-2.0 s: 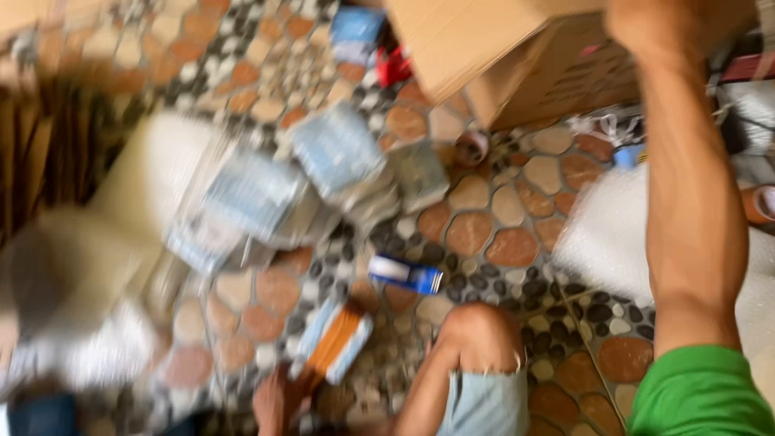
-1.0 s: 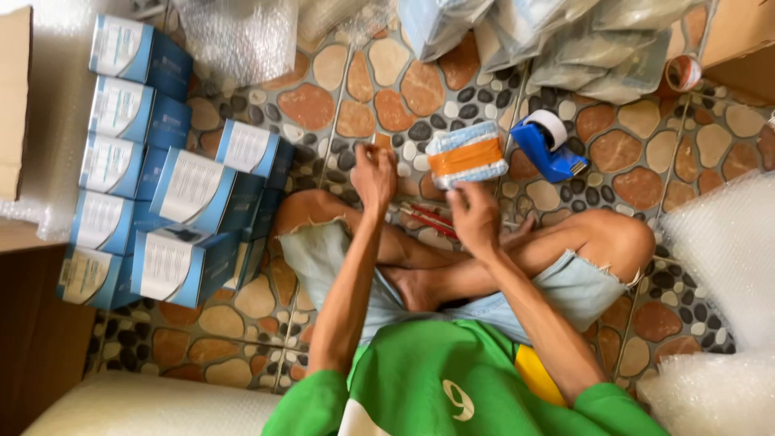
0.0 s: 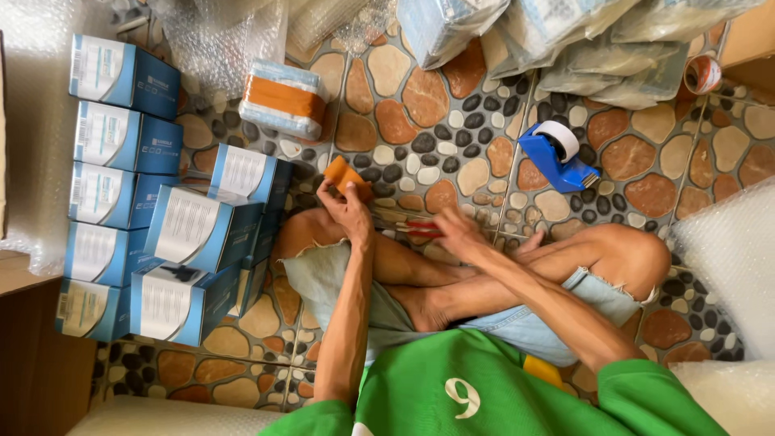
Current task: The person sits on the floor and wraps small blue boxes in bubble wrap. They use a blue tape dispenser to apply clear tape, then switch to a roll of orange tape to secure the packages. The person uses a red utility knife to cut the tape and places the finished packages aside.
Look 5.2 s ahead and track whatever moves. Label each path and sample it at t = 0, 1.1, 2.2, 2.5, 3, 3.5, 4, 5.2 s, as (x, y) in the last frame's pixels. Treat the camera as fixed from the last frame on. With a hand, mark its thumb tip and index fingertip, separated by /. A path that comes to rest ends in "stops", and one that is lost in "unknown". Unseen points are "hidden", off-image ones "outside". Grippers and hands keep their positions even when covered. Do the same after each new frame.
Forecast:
orange tape roll: (346, 178) (363, 191) (372, 197) (374, 193) (423, 165) (394, 168) (413, 170) (384, 182)
red utility knife: (419, 228) (542, 192) (542, 192) (542, 192) (542, 192) (542, 192) (542, 192) (404, 190)
bubble-wrapped blue box: (448, 22) (423, 175) (422, 181) (422, 176) (432, 172) (432, 162) (451, 152) (450, 153)
left hand: (344, 185)/(330, 181) (372, 207)/(362, 184) (390, 183)/(381, 175) (393, 187)/(384, 173) (453, 162)/(439, 160) (445, 166)/(432, 154) (455, 163)/(431, 164) (396, 181)/(387, 178)
right hand: (432, 238)/(432, 216) (453, 206)/(449, 144) (452, 168)/(453, 155) (449, 153)/(453, 152) (456, 138)/(452, 147) (455, 123)/(455, 137) (489, 146)/(483, 135) (418, 202)/(408, 186)

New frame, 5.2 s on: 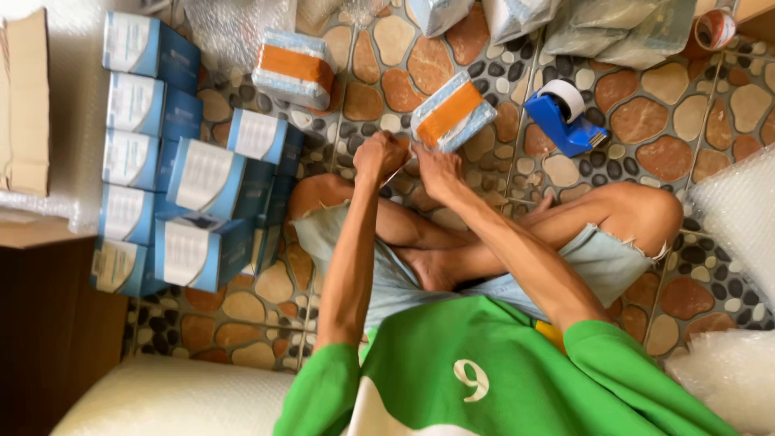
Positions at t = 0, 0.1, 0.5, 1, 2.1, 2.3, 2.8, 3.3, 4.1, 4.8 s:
orange tape roll: (390, 151) (384, 149) (366, 146) (367, 148) (416, 181) (416, 174) (367, 158) (371, 160) (403, 155) (393, 163)
red utility knife: (409, 160) (418, 168) (431, 212) stops
bubble-wrapped blue box: (453, 114) (453, 114) (445, 117) (357, 45) stops
bubble-wrapped blue box: (438, 15) (438, 15) (438, 15) outside (446, 127) (446, 127) (441, 143) (440, 146) (443, 147) (455, 130)
left hand: (401, 149)/(393, 149) (393, 148)/(385, 142) (370, 146)/(362, 134) (370, 148)/(367, 140) (429, 193)/(432, 175) (432, 185)/(438, 141) (394, 146)/(392, 136) (405, 150)/(401, 149) (441, 143)/(421, 145) (434, 152)/(396, 154)
right hand: (421, 167)/(412, 153) (414, 165)/(413, 162) (421, 140)/(457, 101) (395, 23)/outside (427, 173)/(433, 175) (453, 157)/(458, 157) (476, 130)/(474, 134) (466, 107)/(465, 115) (456, 101)/(456, 125) (503, 121)/(497, 112)

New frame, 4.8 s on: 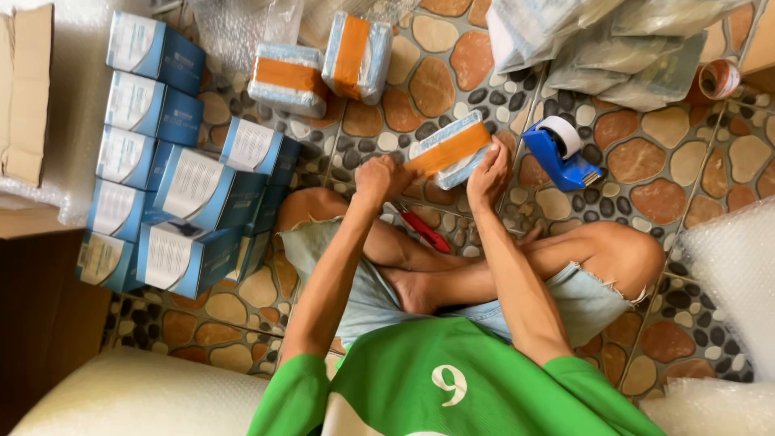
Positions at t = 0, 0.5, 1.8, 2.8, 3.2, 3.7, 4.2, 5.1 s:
orange tape roll: (385, 179) (383, 187) (373, 162) (372, 162) (373, 171) (381, 176) (394, 202) (365, 169)
bubble-wrapped blue box: (451, 150) (461, 149) (458, 145) (300, 56) stops
bubble-wrapped blue box: outside outside outside outside (527, 8) (432, 150) (439, 148) (445, 153)
left hand: (426, 173)/(389, 170) (416, 155)/(397, 161) (374, 160)/(368, 153) (373, 162)/(369, 158) (373, 170)/(369, 165) (391, 186)/(388, 165) (411, 201)/(419, 171) (393, 149)/(391, 152)
right hand: (497, 148)/(492, 137) (416, 235)/(420, 215) (433, 173)/(467, 122) outside (510, 66)/outside (440, 191)/(431, 118) (431, 171)/(435, 176) (496, 136)/(491, 144)

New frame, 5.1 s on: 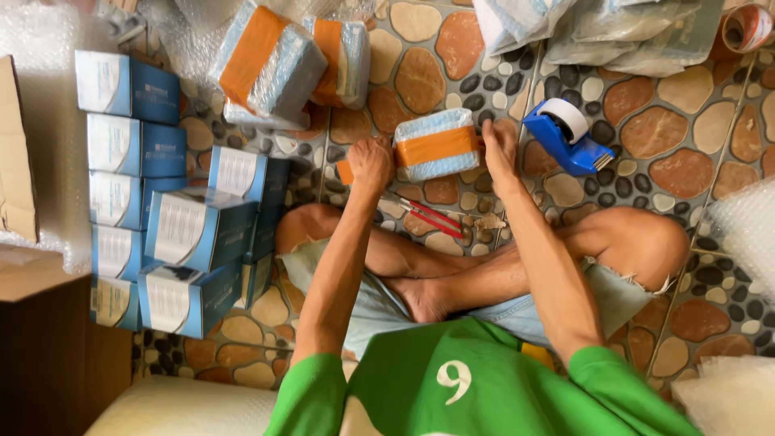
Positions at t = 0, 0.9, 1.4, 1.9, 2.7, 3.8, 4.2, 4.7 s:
orange tape roll: (356, 170) (376, 184) (476, 129) (395, 179) (396, 177) (362, 164) stops
red utility knife: (431, 218) (431, 218) (431, 218) (431, 218) (447, 198) (420, 222) stops
bubble-wrapped blue box: (437, 144) (427, 158) (450, 146) (460, 139) (446, 151) (451, 129) (228, 50) (216, 47)
left hand: (382, 146)/(381, 149) (411, 171)/(396, 164) (514, 109)/(482, 122) (431, 164)/(396, 165) (414, 165)/(399, 154) (361, 164)/(358, 158) (358, 166)/(360, 160) (363, 164)/(364, 161)
right hand: (489, 121)/(486, 129) (448, 123)/(446, 136) (497, 148)/(501, 127) (504, 135)/(499, 122) (460, 225)/(448, 190) (434, 157)/(478, 106) (219, 93)/outside outside

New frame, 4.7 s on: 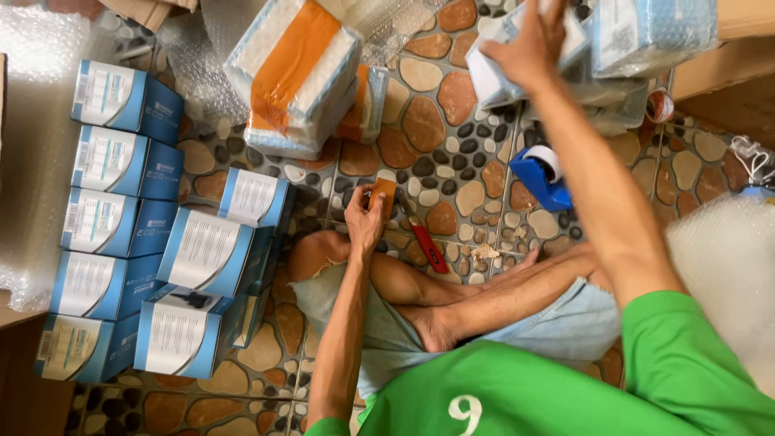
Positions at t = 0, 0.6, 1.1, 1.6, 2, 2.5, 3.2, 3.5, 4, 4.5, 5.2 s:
orange tape roll: (381, 197) (374, 206) (416, 224) (391, 217) (367, 207) (372, 205) (411, 211) (459, 174) (407, 211) (386, 210) (400, 206)
red utility knife: (426, 243) (426, 243) (426, 243) (426, 243) (426, 243) (426, 243) (426, 243) (426, 243) (426, 243) (423, 249) (443, 210)
bubble-wrapped blue box: (539, 42) (453, 171) (443, 192) (443, 192) (434, 198) (442, 196) (451, 193) (465, 187) (463, 177) stops
left hand: (381, 194)/(377, 192) (374, 196)/(370, 189) (421, 233)/(422, 214) (421, 226)/(415, 186) (398, 189)/(392, 182) (410, 194)/(399, 181) (447, 207)/(423, 200) (486, 170)/(466, 168) (438, 207)/(416, 198) (406, 185)/(394, 193) (407, 193)/(399, 193)
right hand: (475, 43)/outside (461, 177)/(441, 144) (440, 200)/(435, 184) (525, 180)/(524, 187) (466, 185)/(463, 192) (476, 175)/(449, 182) (466, 158)/(456, 177) (504, 151)/(498, 156) (504, 172)/(492, 164) (432, 241)/(442, 229) (450, 228)/(441, 208)

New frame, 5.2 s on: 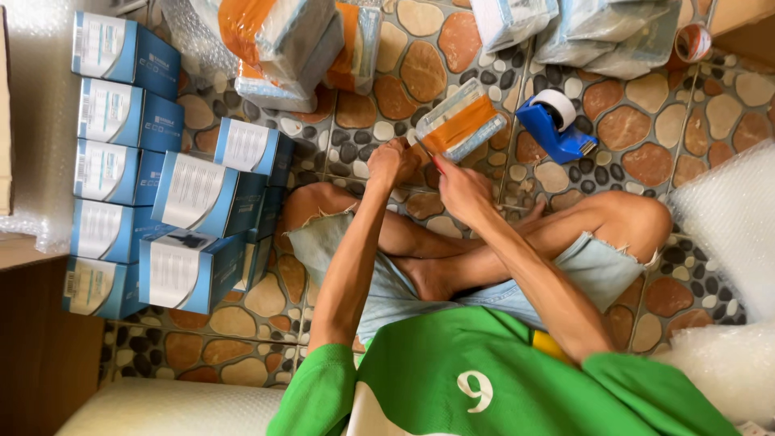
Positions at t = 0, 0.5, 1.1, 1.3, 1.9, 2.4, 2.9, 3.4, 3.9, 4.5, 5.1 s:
orange tape roll: (397, 161) (367, 155) (365, 152) (368, 152) (368, 151) (397, 165) (416, 172) (360, 158) (380, 147) (395, 156) (487, 110)
red utility knife: (436, 160) (450, 189) stops
bubble-wrapped blue box: (460, 124) (460, 124) (409, 65) (384, 47) (376, 43) stops
bubble-wrapped blue box: (513, 21) (513, 21) (513, 21) (513, 21) (506, 15) (437, 133) (451, 129) (436, 143) (435, 140) (441, 141) (463, 134)
left hand: (403, 146)/(397, 148) (372, 148)/(363, 141) (371, 147)/(363, 141) (375, 146)/(366, 142) (373, 147)/(366, 144) (403, 170)/(400, 153) (433, 176)/(432, 122) (391, 138)/(392, 134) (401, 138)/(392, 138) (426, 151)/(402, 147) (518, 92)/(495, 113)
right hand: (443, 178)/(434, 158) (411, 149)/(422, 138) (402, 103)/(422, 44) (381, 88)/(394, 24) (484, 44)/outside (448, 166)/(431, 113) (450, 151)/(450, 158) (470, 133)/(469, 139) (472, 113)/(457, 119) (455, 107)/(455, 125) (508, 122)/(499, 121)

